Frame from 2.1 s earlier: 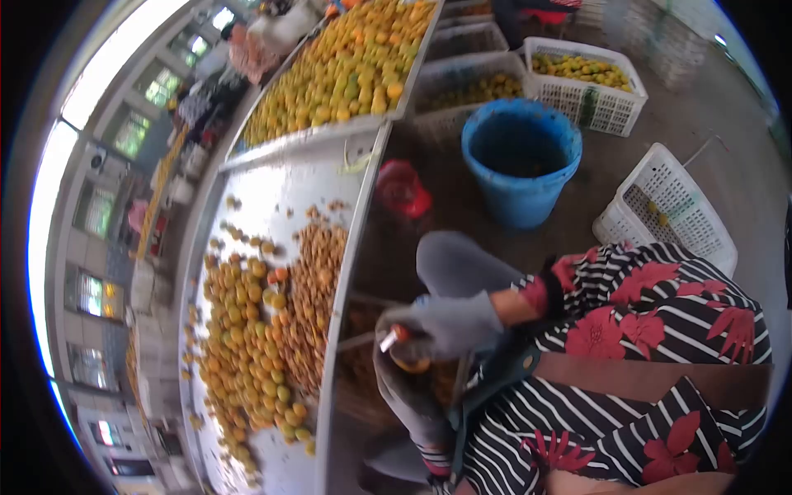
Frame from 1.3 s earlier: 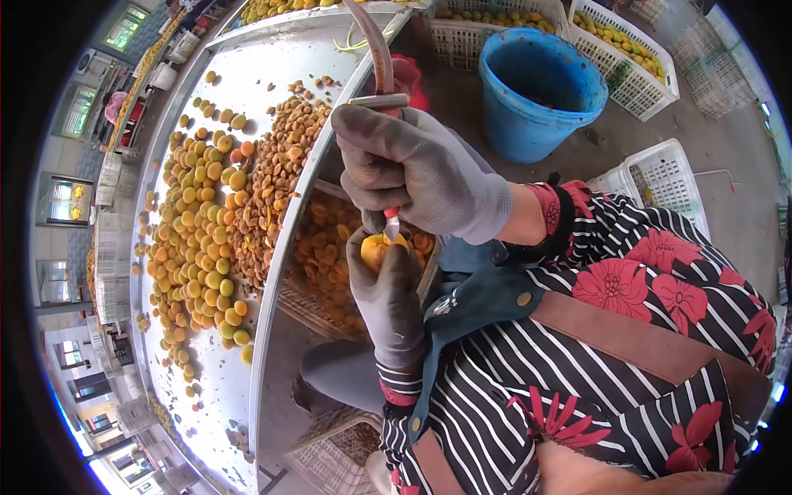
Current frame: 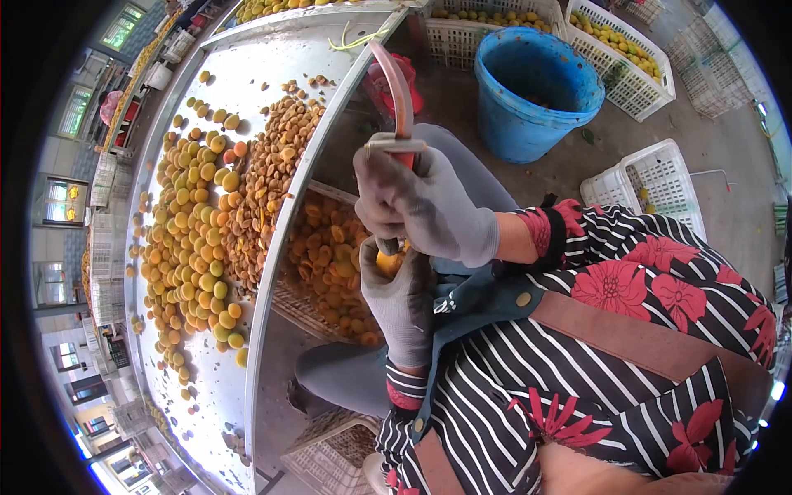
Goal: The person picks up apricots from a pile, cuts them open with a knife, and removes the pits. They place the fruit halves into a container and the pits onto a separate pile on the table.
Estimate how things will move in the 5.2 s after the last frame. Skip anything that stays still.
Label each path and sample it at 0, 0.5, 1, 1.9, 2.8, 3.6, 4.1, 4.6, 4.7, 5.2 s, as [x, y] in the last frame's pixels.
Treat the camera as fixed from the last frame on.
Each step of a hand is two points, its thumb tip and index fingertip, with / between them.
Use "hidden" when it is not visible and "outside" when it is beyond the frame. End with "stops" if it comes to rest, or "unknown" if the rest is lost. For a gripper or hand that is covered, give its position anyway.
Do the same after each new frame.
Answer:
curved knife with red handle: [403, 144] [392, 153] [362, 198] [406, 147] [351, 267] [246, 165] [329, 231] [281, 308] [273, 319] [297, 298]
orange apricot: [390, 261] [395, 264] [398, 262] [404, 260] hidden [312, 275] hidden hidden hidden hidden
small yellow-orange apricot: [222, 346] [222, 346] [222, 346] [222, 346] [222, 346] [222, 346] [233, 345] [250, 344] [266, 338] [299, 316]
left hand: [422, 247]/[398, 230] [424, 242]/[405, 234] [433, 250]/[420, 245] [426, 244]/[412, 233] [359, 261]/[356, 243] [314, 294]/[309, 280] [216, 347]/[212, 352] [226, 344]/[234, 330] [241, 338]/[258, 319] [273, 331]/[292, 298]
right hand: [366, 160]/[366, 191] [356, 174]/[372, 201] [336, 235]/[346, 238] [377, 152]/[392, 191] [359, 267]/[338, 250] [228, 174]/[247, 184] [325, 249]/[336, 249] [288, 322]/[298, 309] [281, 332]/[293, 323] [303, 309]/[315, 312]

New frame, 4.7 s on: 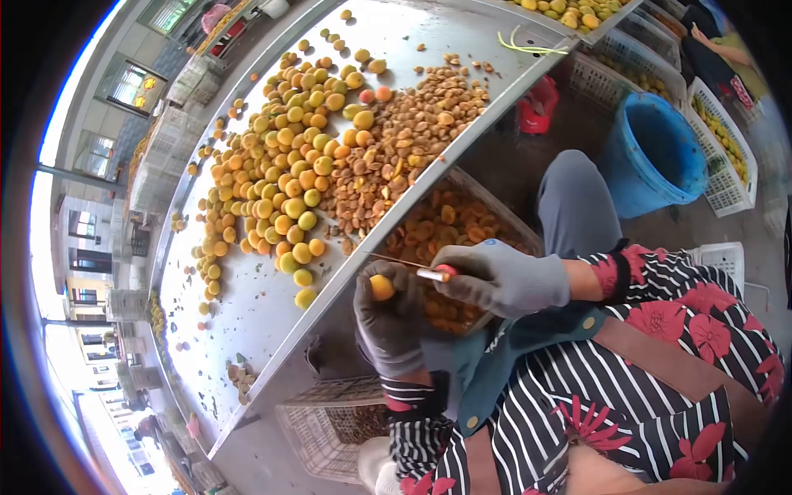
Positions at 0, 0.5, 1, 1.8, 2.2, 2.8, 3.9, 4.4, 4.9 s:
curved knife with red handle: [431, 270] [467, 258] [469, 260] [482, 257] [508, 243] [507, 261] [507, 266] [513, 270] [517, 272]
small yellow-orange apricot: [381, 287] [437, 276] [448, 270] [463, 265] [469, 266] [479, 255] [484, 259] [482, 265] [484, 266]
left hand: [361, 277]/[389, 264] [419, 282]/[442, 256] [435, 277]/[450, 254] [466, 264]/[472, 251] [444, 264]/[463, 233] [468, 254]/[494, 244] [480, 262]/[465, 223] [495, 272]/[449, 219] [495, 268]/[458, 219]
right hand: [444, 287]/[445, 282] [478, 271]/[472, 279] [480, 271]/[478, 278] [486, 275]/[486, 272] [520, 255]/[513, 295] [517, 275]/[512, 270] [515, 282]/[516, 274] [520, 283]/[519, 283] [523, 288]/[514, 282]

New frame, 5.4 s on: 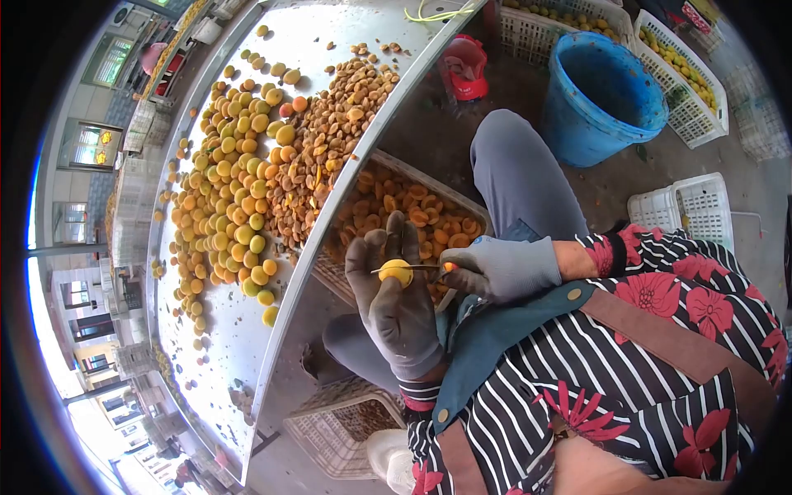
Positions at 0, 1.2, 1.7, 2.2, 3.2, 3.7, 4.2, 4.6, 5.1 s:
curved knife with red handle: [439, 266] [443, 269] [443, 267] [445, 267] [394, 248] [384, 232] [378, 242] [388, 243] [407, 269]
small yellow-orange apricot: [396, 273] [396, 277] [395, 279] [400, 275] [412, 300] [384, 287] hidden hidden hidden
left hand: [384, 281]/[363, 233] [413, 258]/[332, 244] [417, 266]/[357, 231] [420, 265]/[348, 236] [367, 282]/[404, 258] [349, 276]/[334, 255] [358, 263]/[335, 246] [388, 270]/[375, 244] [399, 276]/[382, 243]
right hand: [446, 279]/[451, 275] [456, 283]/[459, 274] [452, 280]/[457, 283] [454, 279]/[465, 273] [397, 272]/[391, 246] [390, 251]/[374, 210] [380, 269]/[377, 252] [389, 272]/[385, 261] [404, 289]/[386, 267]

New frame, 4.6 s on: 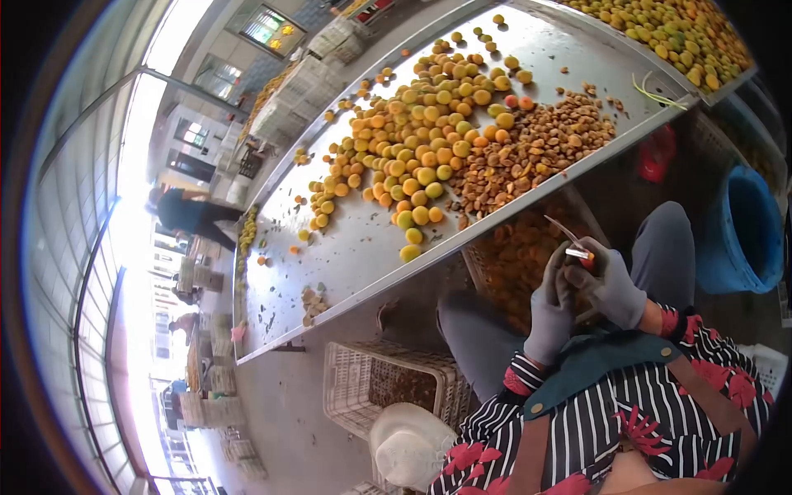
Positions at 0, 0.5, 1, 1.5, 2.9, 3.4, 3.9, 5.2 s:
curved knife with red handle: [579, 250] [583, 276] [590, 282] [573, 275] [515, 227] [505, 209] [489, 167] [512, 185]
left hand: [563, 271]/[560, 247] [572, 278]/[566, 249] [590, 281]/[581, 251] [560, 272]/[555, 245] [528, 270]/[509, 231] [514, 245]/[495, 208] [487, 223]/[484, 209] [465, 205]/[454, 182]
right hand: [569, 271]/[567, 262] [572, 290]/[569, 266] [579, 290]/[577, 272] [573, 293]/[569, 271] [524, 257]/[517, 244] [511, 227]/[505, 212] [502, 174]/[489, 156] [512, 201]/[513, 203]

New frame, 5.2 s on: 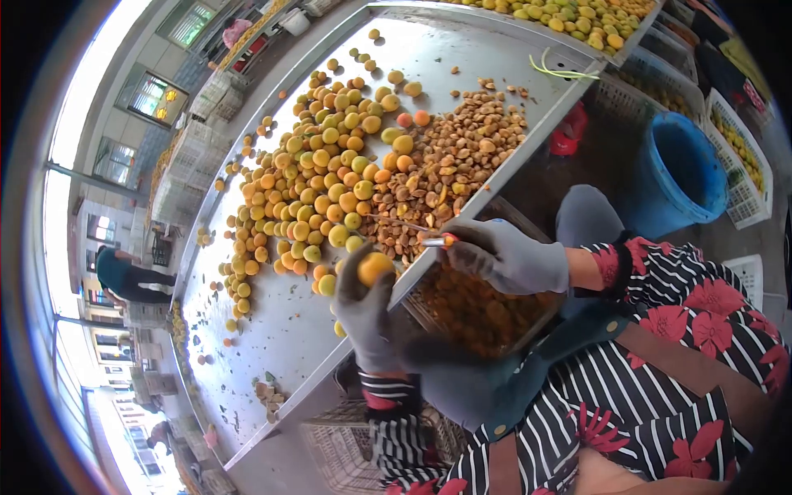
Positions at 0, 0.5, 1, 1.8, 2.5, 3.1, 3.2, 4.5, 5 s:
curved knife with red handle: [441, 236] [500, 285] [515, 300] [523, 298] [527, 302] stops
large yellow apricot: [376, 269] [478, 317] [501, 315] [495, 309] [503, 303] [510, 308] [515, 307] [513, 304] [507, 306]
left hand: [391, 272]/[369, 246] [488, 332]/[461, 291] [516, 326]/[491, 285] [511, 326]/[477, 272] [506, 322]/[497, 278] [524, 315]/[478, 262] [532, 313]/[479, 263] [530, 302]/[476, 259] [534, 299]/[467, 262]
right hand: [448, 258]/[447, 255] [514, 299]/[502, 302] [527, 310]/[523, 306] [536, 299]/[547, 337] [538, 313]/[543, 301] [537, 312]/[538, 300] [537, 312]/[539, 300] [538, 313]/[539, 299] [543, 313]/[539, 306]

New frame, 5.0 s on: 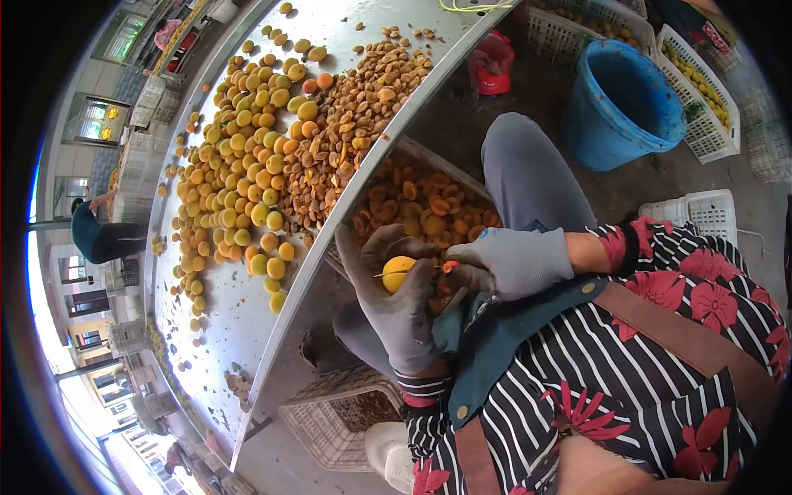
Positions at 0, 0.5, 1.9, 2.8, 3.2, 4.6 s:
curved knife with red handle: [442, 266] [452, 263] [425, 299] [391, 258] [402, 273] [426, 235]
large yellow apricot: [398, 273] [398, 274] hidden [420, 289] [425, 297] [423, 275]
left hand: [427, 262]/[349, 227] [416, 258]/[314, 252] [430, 278]/[439, 257] [402, 275]/[384, 257] [445, 279]/[417, 259] [394, 285]/[408, 254]
right hand: [457, 275]/[456, 266] [461, 270]/[470, 258] [438, 302]/[428, 280] [390, 281]/[390, 261] [407, 292]/[390, 268] [413, 262]/[411, 241]

